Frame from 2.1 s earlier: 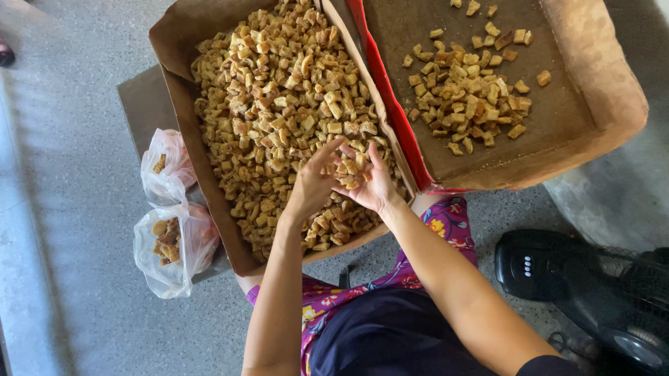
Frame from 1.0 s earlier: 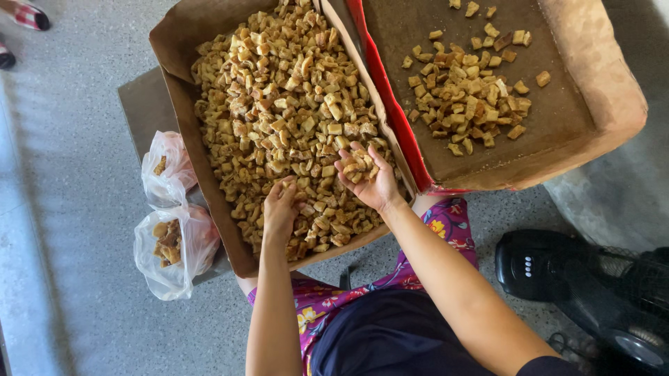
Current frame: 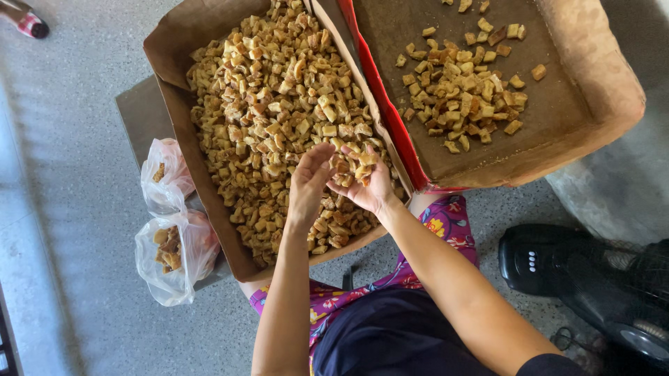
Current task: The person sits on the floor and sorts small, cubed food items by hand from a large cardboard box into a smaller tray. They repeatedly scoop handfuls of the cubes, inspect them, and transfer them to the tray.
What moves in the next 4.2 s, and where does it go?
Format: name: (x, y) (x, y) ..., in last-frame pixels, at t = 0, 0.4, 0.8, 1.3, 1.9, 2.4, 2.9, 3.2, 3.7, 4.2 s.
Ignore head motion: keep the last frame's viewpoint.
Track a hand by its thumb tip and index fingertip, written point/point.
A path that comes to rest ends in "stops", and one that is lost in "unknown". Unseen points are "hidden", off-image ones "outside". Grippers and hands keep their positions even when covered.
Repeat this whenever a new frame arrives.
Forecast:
handful of golden food cubes: (353, 167) (354, 168) (364, 166) (357, 169) (351, 165) (354, 167) (374, 154) (462, 87) hidden hidden
left hand: (326, 163)/(329, 145) (307, 193)/(303, 181) (325, 202)/(320, 191) (336, 162)/(333, 148) (317, 160)/(320, 153) (348, 243)/(323, 201) (330, 219)/(322, 206) (306, 191)/(304, 189) (294, 173)/(294, 164) (307, 244)/(274, 210)
right hand: (371, 148)/(342, 146) (367, 147)/(345, 148) (379, 148)/(361, 147) (372, 149)/(346, 146) (372, 146)/(346, 145) (376, 148)/(351, 146) (398, 128)/(370, 135) (503, 55)/(462, 64) (378, 144)/(375, 137) (363, 226)/(355, 187)

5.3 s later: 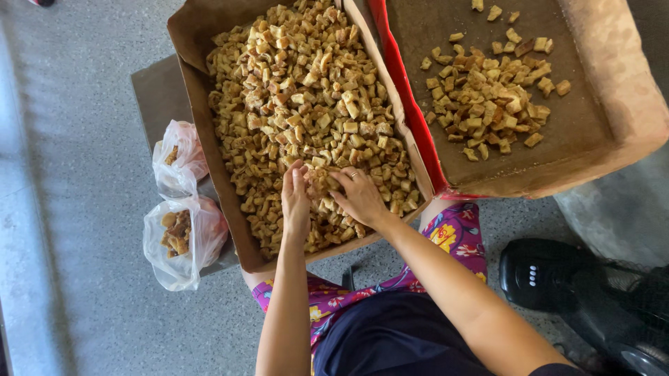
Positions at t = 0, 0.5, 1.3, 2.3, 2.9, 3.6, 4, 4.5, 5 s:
handful of golden food cubes: (325, 181) (347, 177) (348, 184) (349, 181) (341, 181) (380, 170) (363, 179) (346, 184) (357, 181)
left hand: (294, 171)/(299, 161) (334, 172)/(329, 159) (333, 169)/(333, 163) (355, 182)/(346, 164) (330, 172)/(337, 170) (333, 206)/(328, 191) (328, 179)/(328, 167) (327, 177)/(331, 175) (324, 173)/(331, 167)
right hand: (333, 195)/(334, 174) (359, 171)/(352, 182) (349, 171)/(343, 178) (359, 164)/(348, 165) (355, 167)/(341, 161) (392, 143)/(374, 148) (367, 156)/(350, 158) (350, 177)/(338, 172) (367, 171)/(355, 166)

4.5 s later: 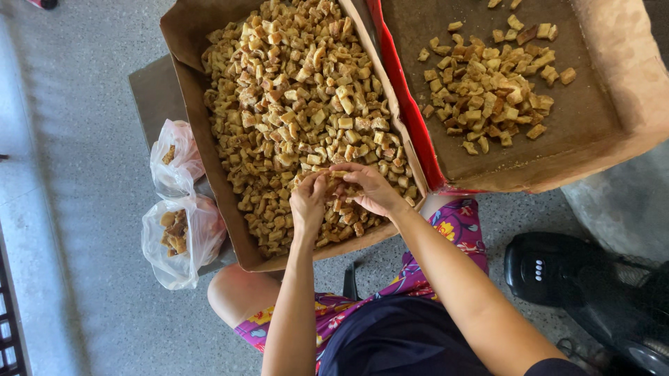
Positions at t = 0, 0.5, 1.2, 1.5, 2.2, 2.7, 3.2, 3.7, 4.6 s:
handful of golden food cubes: (341, 184) (352, 181) (353, 178) (362, 172) (353, 180) (340, 187) (347, 178) stops
left hand: (321, 177)/(326, 174) (318, 173)/(325, 166) (318, 171)/(323, 163) (270, 168)/(267, 157) (305, 189)/(318, 172) (322, 179)/(330, 181) (313, 174)/(327, 173) (323, 172)/(327, 173) (323, 174)/(330, 175)
right hand: (344, 176)/(332, 171) (361, 170)/(349, 165) (354, 156)/(338, 158) (371, 144)/(354, 148) (358, 157)/(344, 161) (343, 175)/(332, 176) (355, 160)/(344, 165) (336, 182)/(327, 172) (342, 176)/(335, 173)

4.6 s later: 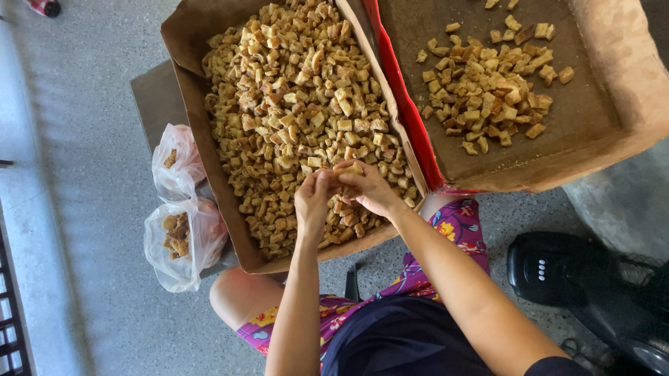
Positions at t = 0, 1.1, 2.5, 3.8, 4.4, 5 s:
handful of golden food cubes: (346, 175) (363, 169) hidden hidden hidden hidden
left hand: (323, 174)/(331, 174) (348, 207)/(328, 171) (323, 156)/(315, 142) (330, 168)/(332, 151) (366, 180)/(356, 155) (354, 176)/(354, 154)
right hand: (342, 176)/(336, 172) (373, 150)/(353, 145) (371, 163)/(363, 147) (379, 143)/(352, 144) (372, 146)/(345, 149) (383, 143)/(346, 143)

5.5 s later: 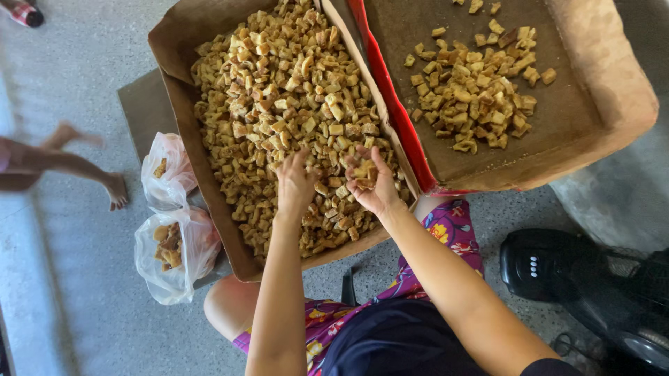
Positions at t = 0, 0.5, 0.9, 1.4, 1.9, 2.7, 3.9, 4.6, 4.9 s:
handful of golden food cubes: (363, 174) (361, 175) (352, 187) (350, 186) (350, 190) (388, 159) hidden hidden hidden
left hand: (313, 171)/(307, 149) (319, 176)/(318, 169) (340, 174)/(334, 172) (320, 169)/(333, 174) (334, 183)/(338, 181) (299, 199)/(298, 181) (341, 199)/(332, 181) (332, 158)/(340, 145) (344, 159)/(348, 153)
right hand: (377, 148)/(358, 150) (378, 146)/(355, 149) (355, 167)/(342, 164) (354, 167)/(342, 166) (354, 166)/(347, 177) (403, 132)/(393, 138) (374, 152)/(363, 151) (388, 142)/(352, 146) (381, 142)/(352, 144)

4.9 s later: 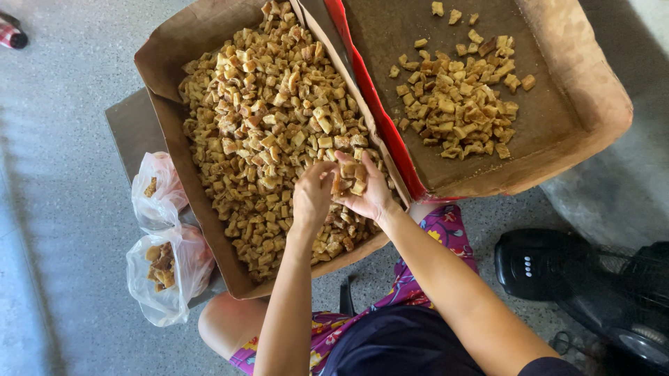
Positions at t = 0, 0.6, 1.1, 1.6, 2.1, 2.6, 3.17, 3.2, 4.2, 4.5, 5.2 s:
left hand: (330, 170)/(334, 164) (321, 179)/(322, 164) (307, 168)/(311, 171) (313, 168)/(317, 154) (341, 217)/(321, 198) (316, 188)/(316, 191) (338, 154)/(348, 152) (338, 153)/(348, 151) (347, 206)/(328, 179) (310, 207)/(307, 199) (335, 157)/(337, 147)
right hand: (365, 151)/(337, 155) (358, 158)/(334, 158) (358, 156)/(333, 158) (367, 152)/(340, 157) (379, 151)/(357, 156) (367, 153)/(347, 153) (371, 153)/(341, 161) (371, 152)/(341, 161) (366, 154)/(353, 148) (376, 151)/(354, 148) (369, 153)/(343, 154)

